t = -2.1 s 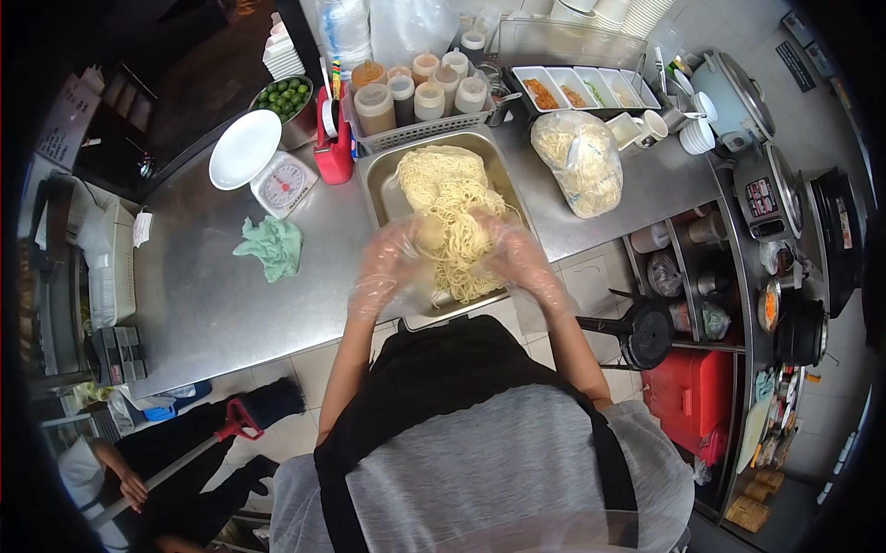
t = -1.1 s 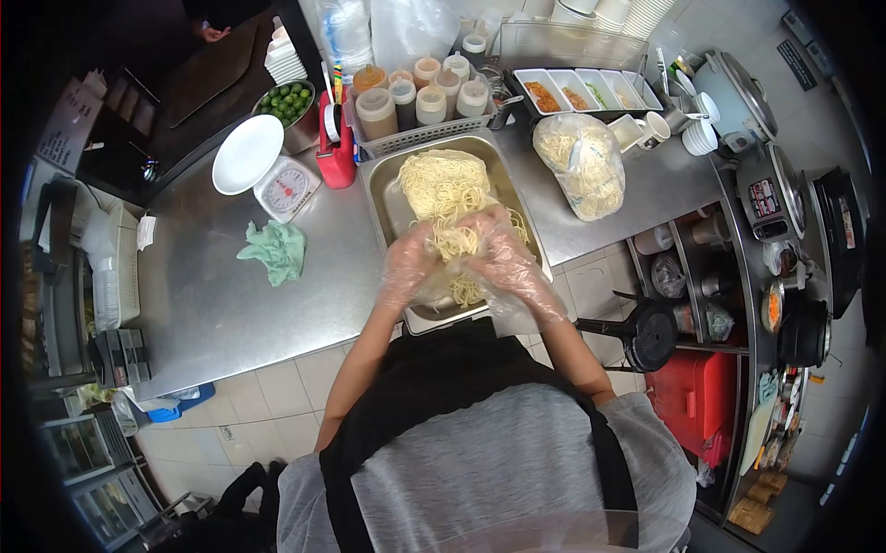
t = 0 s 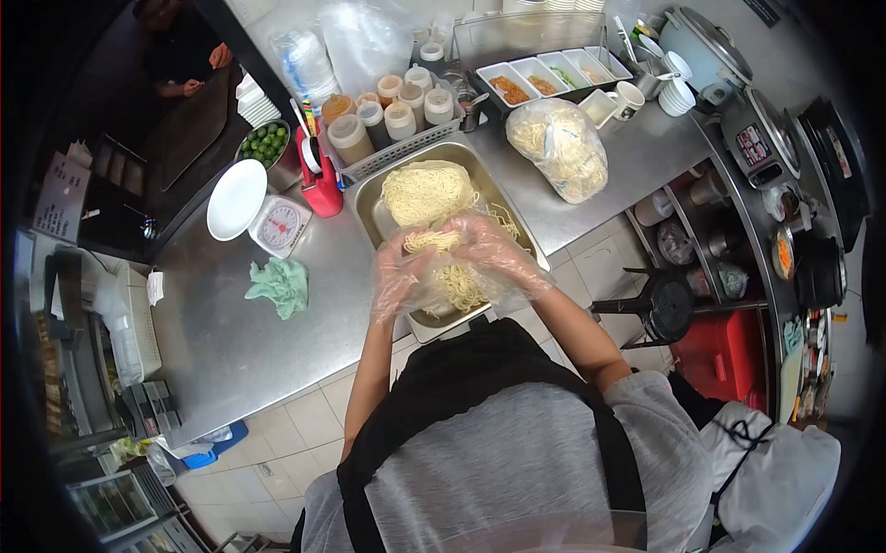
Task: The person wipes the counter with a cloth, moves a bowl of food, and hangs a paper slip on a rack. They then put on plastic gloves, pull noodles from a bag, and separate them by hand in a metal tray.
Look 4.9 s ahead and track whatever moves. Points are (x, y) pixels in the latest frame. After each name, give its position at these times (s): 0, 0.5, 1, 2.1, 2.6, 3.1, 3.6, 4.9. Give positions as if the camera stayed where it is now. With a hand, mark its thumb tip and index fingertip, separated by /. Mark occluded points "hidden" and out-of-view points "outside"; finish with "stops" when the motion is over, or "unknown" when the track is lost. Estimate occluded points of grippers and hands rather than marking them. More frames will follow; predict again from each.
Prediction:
loose yellow noodles: (442, 253) (444, 255) (443, 254) (449, 245) (441, 236) (444, 231) (432, 232) (434, 243)
left hand: (435, 251)/(425, 230) (432, 258)/(429, 237) (433, 255)/(424, 219) (438, 276)/(413, 239) (436, 261)/(421, 230) (432, 264)/(415, 212) (441, 281)/(418, 227) (413, 261)/(400, 228)
right hand: (452, 255)/(443, 230) (447, 270)/(436, 223) (441, 239)/(432, 225) (467, 235)/(460, 198) (457, 249)/(454, 188) (470, 253)/(468, 210) (454, 257)/(436, 192) (452, 278)/(429, 232)

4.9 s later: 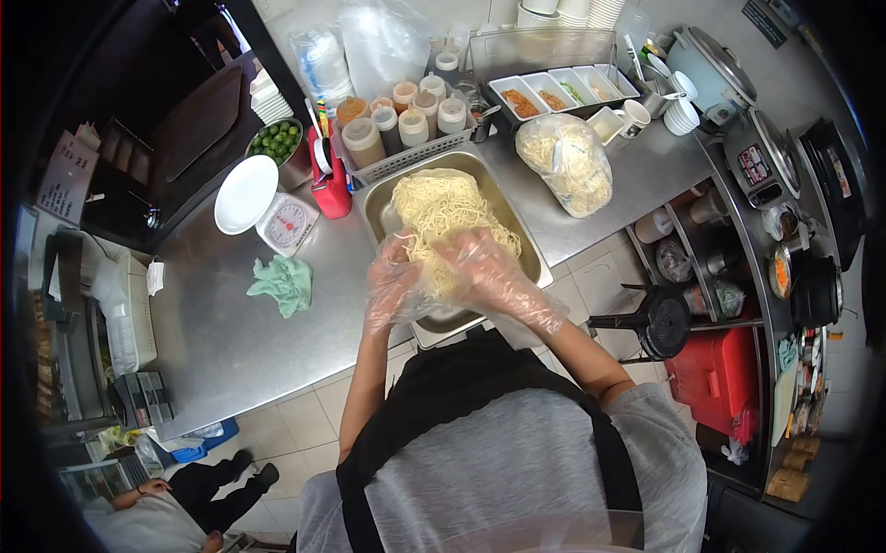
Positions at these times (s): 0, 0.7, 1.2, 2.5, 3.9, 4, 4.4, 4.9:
left hand: (422, 266)/(410, 232) (445, 281)/(440, 244) (439, 274)/(423, 236) (444, 266)/(427, 231) (436, 248)/(429, 236) (428, 243)/(424, 234) (435, 251)/(430, 217) (414, 255)/(411, 227)
right hand: (459, 284)/(439, 237) (457, 277)/(449, 250) (453, 275)/(448, 244) (450, 281)/(435, 251) (460, 255)/(457, 222) (455, 253)/(449, 222) (465, 260)/(447, 239) (471, 245)/(455, 210)

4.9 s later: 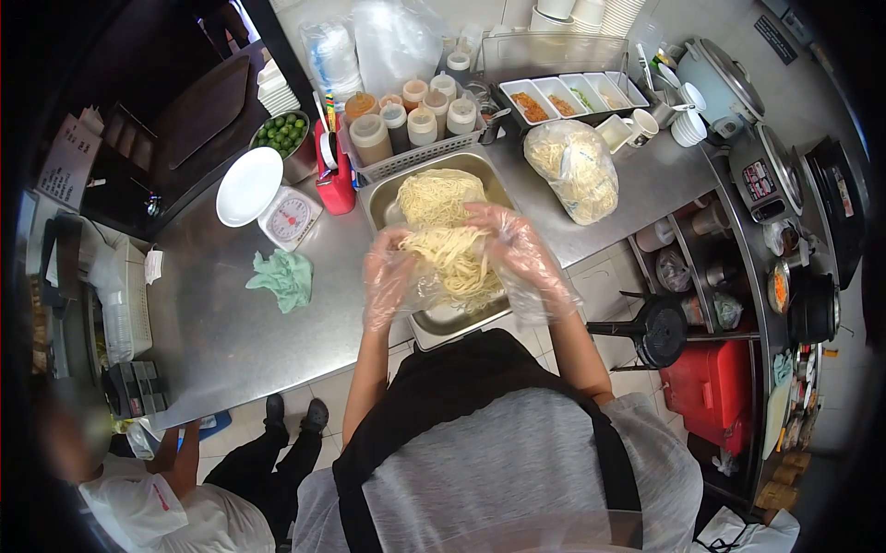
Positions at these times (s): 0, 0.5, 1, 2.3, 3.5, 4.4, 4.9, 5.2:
loose yellow noodles: (451, 254) (462, 248) (469, 243) (446, 258) (450, 290) (460, 229) (441, 253) (433, 250)
left hand: (418, 256)/(417, 228) (418, 261)/(412, 230) (429, 259)/(425, 222) (429, 267)/(422, 238) (465, 270)/(448, 220) (465, 267)/(447, 222) (438, 269)/(427, 222) (441, 278)/(433, 224)
right hand: (477, 249)/(463, 214) (488, 219)/(487, 200) (507, 217)/(496, 195) (469, 289)/(444, 236) (449, 280)/(441, 227) (473, 240)/(471, 205) (462, 267)/(446, 221) (443, 271)/(429, 225)

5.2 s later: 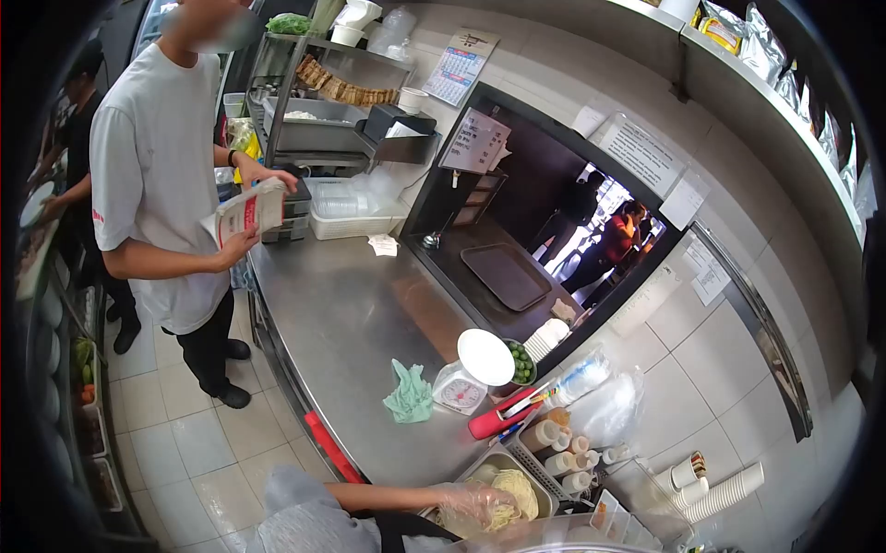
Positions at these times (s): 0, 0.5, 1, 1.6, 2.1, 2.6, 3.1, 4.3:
loose yellow noodles: (494, 510) (485, 516) (489, 525) (502, 518) (502, 527) (507, 524) (496, 525) (488, 528)
left hand: (483, 523)/(516, 503) (480, 521)/(503, 497) (505, 513)/(525, 496) (495, 507)/(494, 504) (485, 503)/(500, 491) (482, 498)/(501, 489) (465, 522)/(490, 494) (469, 526)/(496, 505)
right hand: (475, 522)/(505, 501) (479, 527)/(504, 510) (523, 523)/(542, 511) (518, 532)/(531, 510) (517, 537)/(538, 509) (531, 528)/(547, 512) (505, 541)/(532, 509) (464, 548)/(505, 529)

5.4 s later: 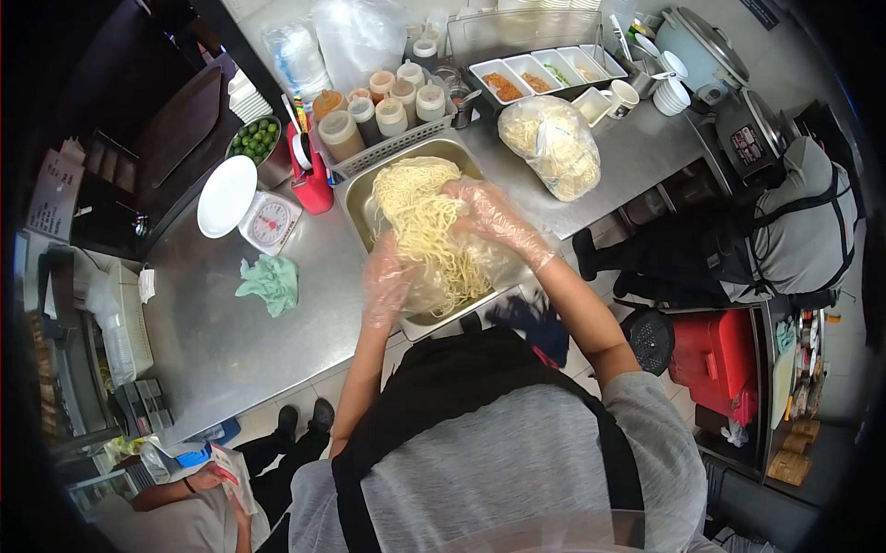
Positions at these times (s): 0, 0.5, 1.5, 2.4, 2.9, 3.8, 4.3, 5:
metal tray: (432, 232) (432, 232) (432, 232) (432, 232) (432, 232) (432, 232) (436, 233) (415, 267)
loose yellow noodles: (436, 239) (439, 257) (436, 245) (436, 251) (441, 247) (435, 257) stops
left hand: (415, 258)/(396, 236) (419, 280)/(395, 233) (391, 238)/(384, 204) (412, 313)/(405, 306) (416, 275)/(422, 228) (366, 200)/(362, 173) (369, 173)/(370, 165) (362, 280)/(361, 276)
right hand: (453, 222)/(444, 191) (480, 258)/(463, 221) (468, 259)/(461, 233) (477, 277)/(467, 235) (451, 265)/(453, 226) (492, 241)/(490, 214) (492, 301)/(482, 305) (550, 251)/(550, 264)

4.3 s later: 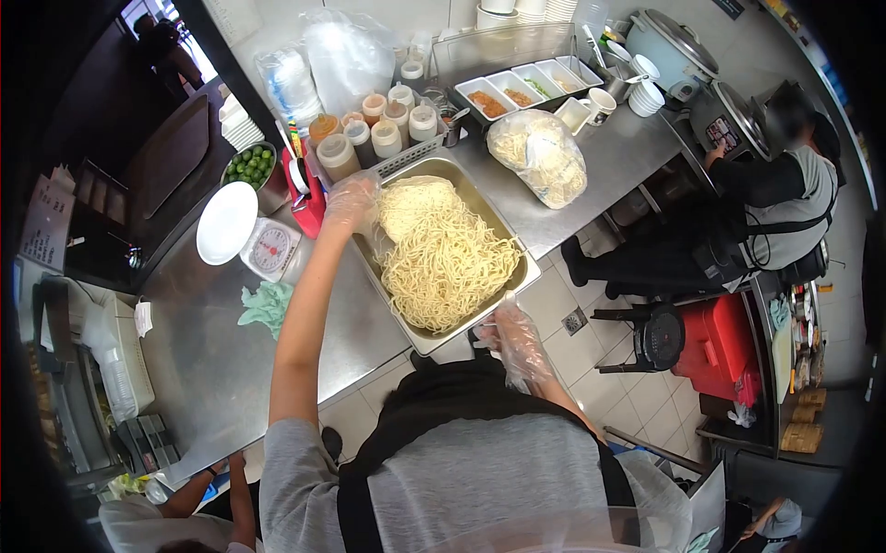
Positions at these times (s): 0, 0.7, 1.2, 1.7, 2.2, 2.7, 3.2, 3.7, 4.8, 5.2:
metal tray: (438, 249) (419, 284) stops
loose yellow noodles: (447, 267) (447, 267) (451, 258) (427, 277) (428, 275) (425, 279) (444, 286) (431, 285) (418, 288) (413, 294)
left hand: (368, 194)/(368, 187) (368, 300)/(367, 296) (345, 342)/(332, 324) (392, 308)/(355, 256) (392, 293)/(360, 257) (376, 296)/(330, 253) (434, 274)/(440, 228) (420, 274)/(408, 239) (385, 271)/(386, 254) (373, 302)/(367, 268)
right hand: (498, 308)/(489, 314) (548, 256)/(548, 269) (457, 201)/(458, 194) (453, 275)/(422, 232) (449, 255)/(438, 218) (440, 246)/(423, 230) (464, 267)/(447, 239) (433, 259)/(425, 237) (452, 299)/(424, 258) (450, 260)/(428, 221)

